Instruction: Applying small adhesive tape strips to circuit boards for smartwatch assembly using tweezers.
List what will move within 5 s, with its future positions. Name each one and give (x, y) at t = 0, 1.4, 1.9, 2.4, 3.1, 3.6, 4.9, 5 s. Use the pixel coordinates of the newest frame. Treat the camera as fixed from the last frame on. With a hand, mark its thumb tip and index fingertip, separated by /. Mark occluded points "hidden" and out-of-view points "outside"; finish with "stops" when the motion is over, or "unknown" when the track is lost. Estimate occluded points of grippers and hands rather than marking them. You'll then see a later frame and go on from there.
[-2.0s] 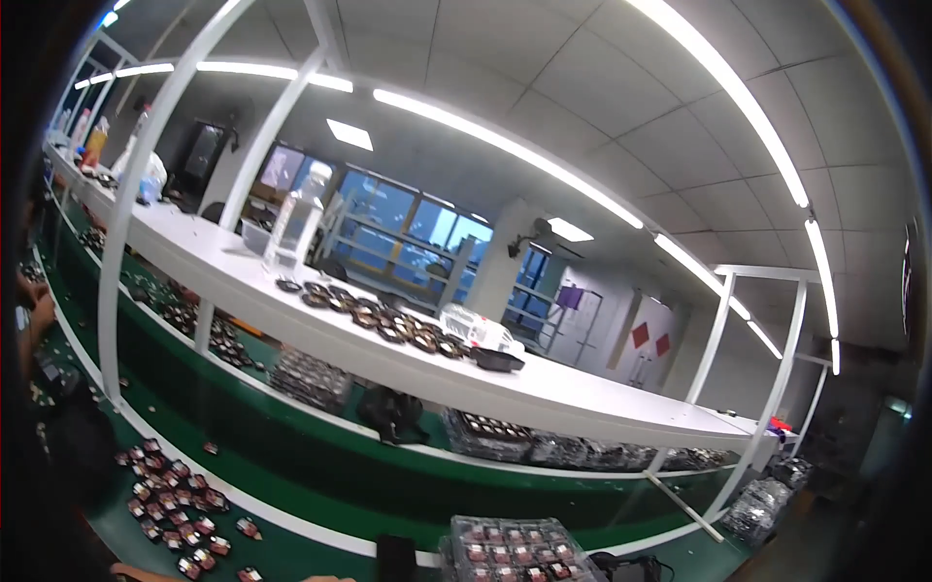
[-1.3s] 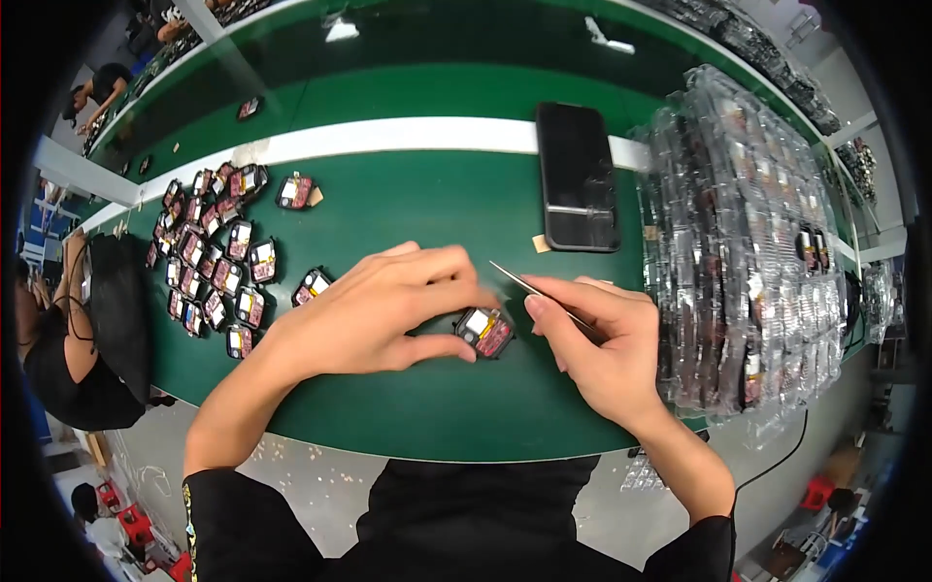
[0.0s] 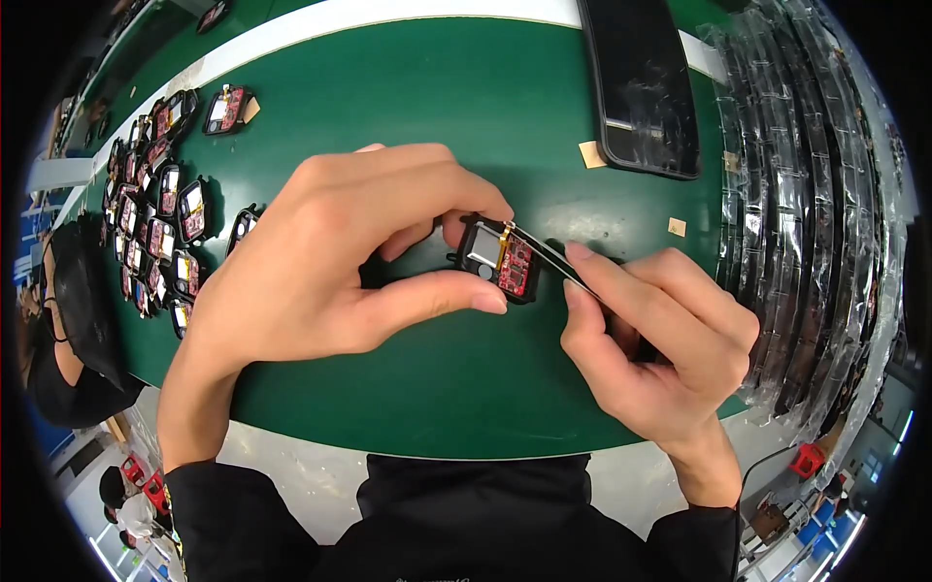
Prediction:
metal tweezers: (561, 265) (579, 296) (582, 300) (560, 305) (591, 326) (579, 310) (630, 284) (634, 287)
black smartwatch case with red circuit board: (497, 260) (480, 280) (483, 283) (479, 285) (424, 176) hidden hidden hidden
black smartwatch case with red circuit board: (213, 16) (213, 16) (213, 16) (213, 16) (213, 16) (213, 16) (458, 222) (422, 216)
left hand: (474, 315)/(489, 217) (452, 331)/(477, 243) (452, 330)/(478, 248) (470, 329)/(491, 264) (431, 231)/(435, 133) unknown
right hand: (583, 294)/(581, 248) (582, 303)/(566, 270) (582, 304)/(566, 275) (560, 315)/(554, 283) (585, 324)/(595, 288) (569, 325)/(568, 281) (623, 288)/(624, 267) (626, 288)/(627, 268)

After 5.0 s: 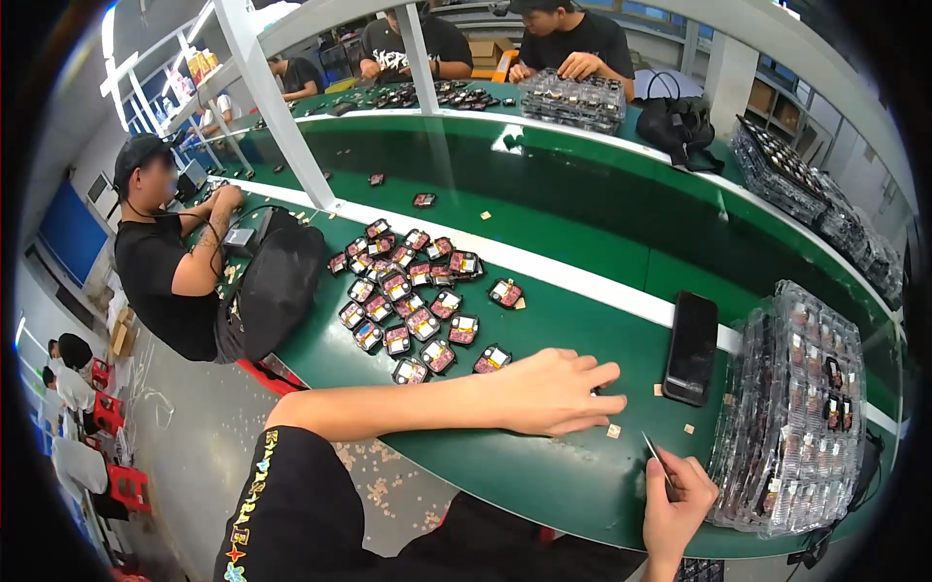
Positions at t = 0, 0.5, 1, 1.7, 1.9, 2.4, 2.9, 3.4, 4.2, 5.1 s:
metal tweezers: (660, 463) (657, 465) (634, 462) (617, 459) (612, 452) (610, 452) (611, 461) (612, 463) (613, 462) (602, 461)
black smartwatch case with red circuit board: (596, 390) (578, 408) (585, 434) (583, 433) (585, 431) (577, 435) (576, 438) stops
left hand: (598, 427)/(606, 406) (550, 428)/(585, 397) (553, 457)/(587, 420) (554, 457)/(588, 416) (556, 456)/(586, 415) (544, 458)/(579, 417) (548, 464)/(581, 423) (548, 460)/(578, 422) (552, 462)/(580, 424) (547, 454)/(579, 424)
right hand: (656, 462)/(659, 452) (650, 468)/(658, 453) (630, 463)/(631, 448) (616, 463)/(617, 445) (619, 465)/(620, 440) (616, 465)/(614, 444) (613, 470)/(610, 450) stops

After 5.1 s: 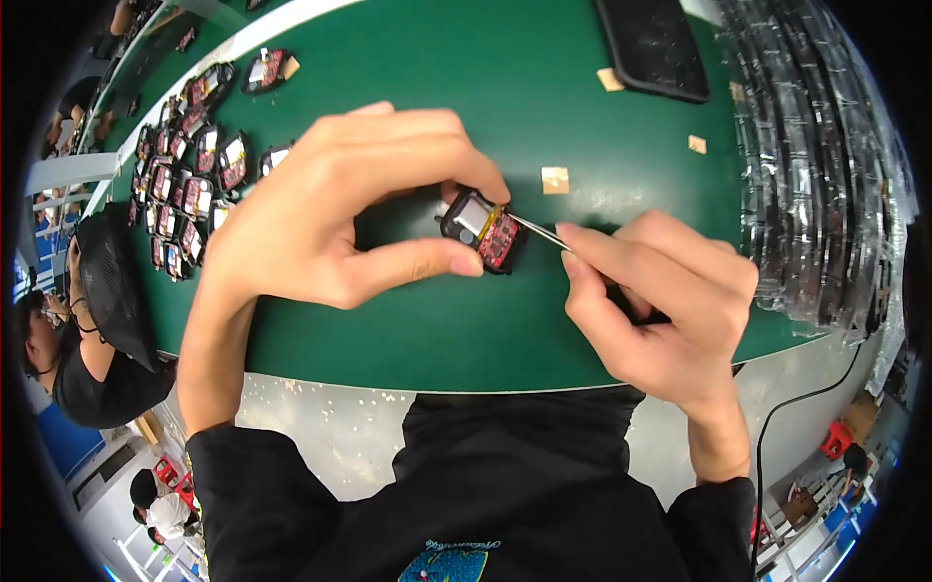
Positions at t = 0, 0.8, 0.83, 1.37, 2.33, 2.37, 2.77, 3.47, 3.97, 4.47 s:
metal tweezers: (565, 246) (589, 249) (593, 248) (594, 237) (659, 215) (661, 216) (648, 235) (619, 244) (597, 235) (608, 252)
black smartwatch case with red circuit board: (186, 39) (186, 39) (186, 39) (186, 39) (186, 39) (186, 39) (523, 182) (534, 222) (531, 218) (523, 229)
right hand: (590, 257)/(577, 230) (582, 253)/(582, 210) (582, 251)/(580, 209) (581, 240)/(578, 212) (641, 216)/(652, 187) (642, 215)/(653, 187) (635, 240)/(643, 204) (614, 249)/(606, 220) (609, 250)/(601, 211) (613, 261)/(598, 228)

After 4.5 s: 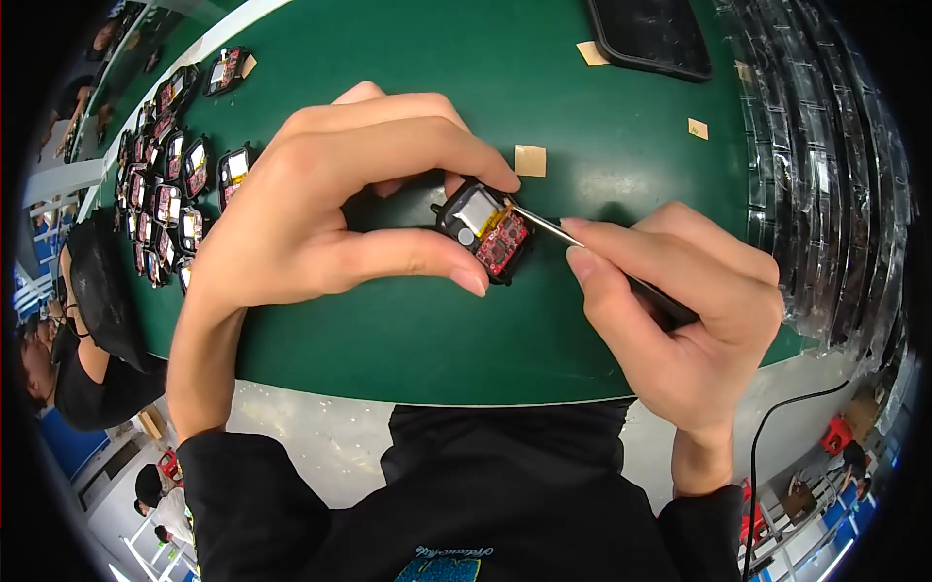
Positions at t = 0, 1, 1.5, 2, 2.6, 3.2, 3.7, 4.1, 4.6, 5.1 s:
metal tweezers: (590, 255) (639, 243) (604, 247) (568, 233) (609, 233) (649, 228) (631, 231) (618, 257) (601, 247) (582, 238)
black smartwatch case with red circuit board: (485, 231) (513, 226) hidden hidden hidden hidden hidden hidden hidden hidden
black smartwatch case with red circuit board: outside outside outside outside outside (437, 134) (461, 156) (500, 224) (500, 221) (494, 217)
left hand: (454, 312)/(477, 181) (468, 264)/(501, 167) unknown
right hand: (596, 264)/(577, 227) (618, 232)/(625, 190) (581, 237)/(585, 191) (557, 228)/(552, 183) (585, 232)/(585, 190) (630, 224)/(641, 189) (612, 229)/(623, 186) (608, 257)/(603, 223) (597, 253)/(592, 214) (596, 250)/(587, 202)

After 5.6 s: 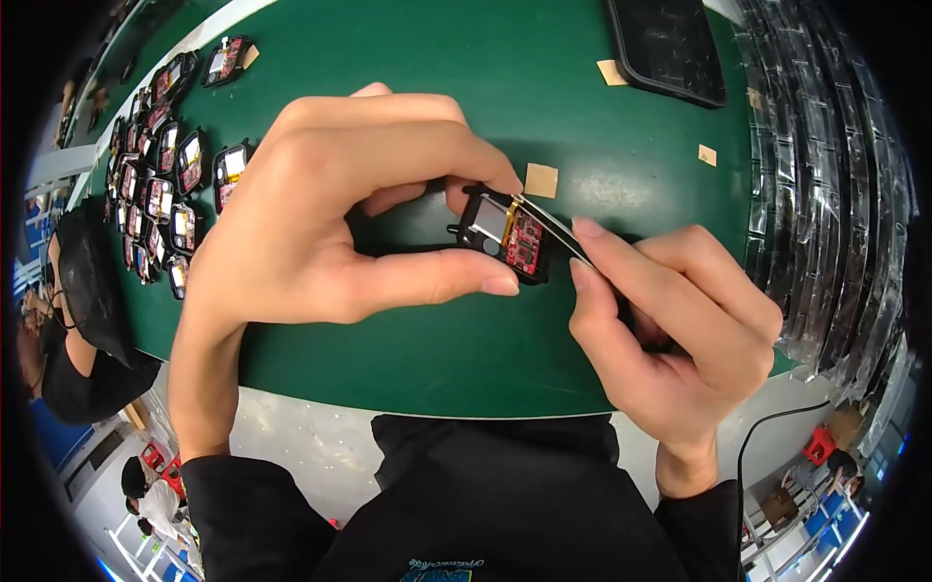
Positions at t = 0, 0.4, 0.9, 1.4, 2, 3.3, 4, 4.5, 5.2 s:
metal tweezers: (582, 255) (589, 267) (591, 273) (594, 273) (630, 264) (587, 259) (650, 244) (631, 251) (605, 252)
black smartwatch case with red circuit board: (504, 234) (490, 242) (490, 242) (484, 243) (488, 232) hidden hidden hidden hidden
black smartwatch case with red circuit board: hidden hidden hidden hidden hidden outside (461, 96) (503, 190) (506, 220)
left hand: (461, 296)/(484, 185) (456, 317)/(484, 192) (452, 312)/(491, 193) (455, 304)/(483, 209) (461, 283)/(510, 190) outside (438, 174)/(504, 40) (470, 239)/(518, 141) (472, 287)/(518, 173)
right hand: (599, 269)/(589, 224) (594, 278)/(581, 238) (596, 280)/(581, 242) (591, 279)/(575, 244) (612, 255)/(619, 215) (576, 262)/(573, 220) (632, 238)/(650, 202) (625, 253)/(638, 214) (600, 258)/(595, 224)

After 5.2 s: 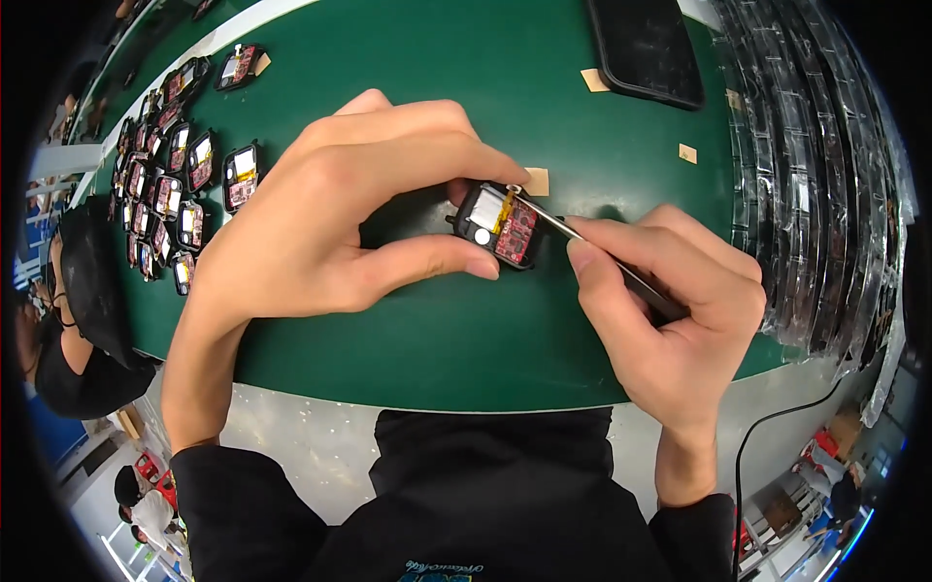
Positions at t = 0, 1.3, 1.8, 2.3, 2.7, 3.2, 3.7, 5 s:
metal tweezers: (590, 247) hidden (586, 266) (586, 264) (584, 268) (535, 252) (539, 249) (576, 234)
black smartwatch case with red circuit board: (497, 226) (484, 236) (484, 241) (491, 237) (485, 236) (468, 234) (471, 227) hidden
left hand: (464, 285)/(506, 176) (446, 304)/(487, 193) (454, 309)/(482, 204) (448, 303)/(482, 202) (452, 304)/(482, 202) (447, 291)/(483, 204) (440, 287)/(486, 198) unknown

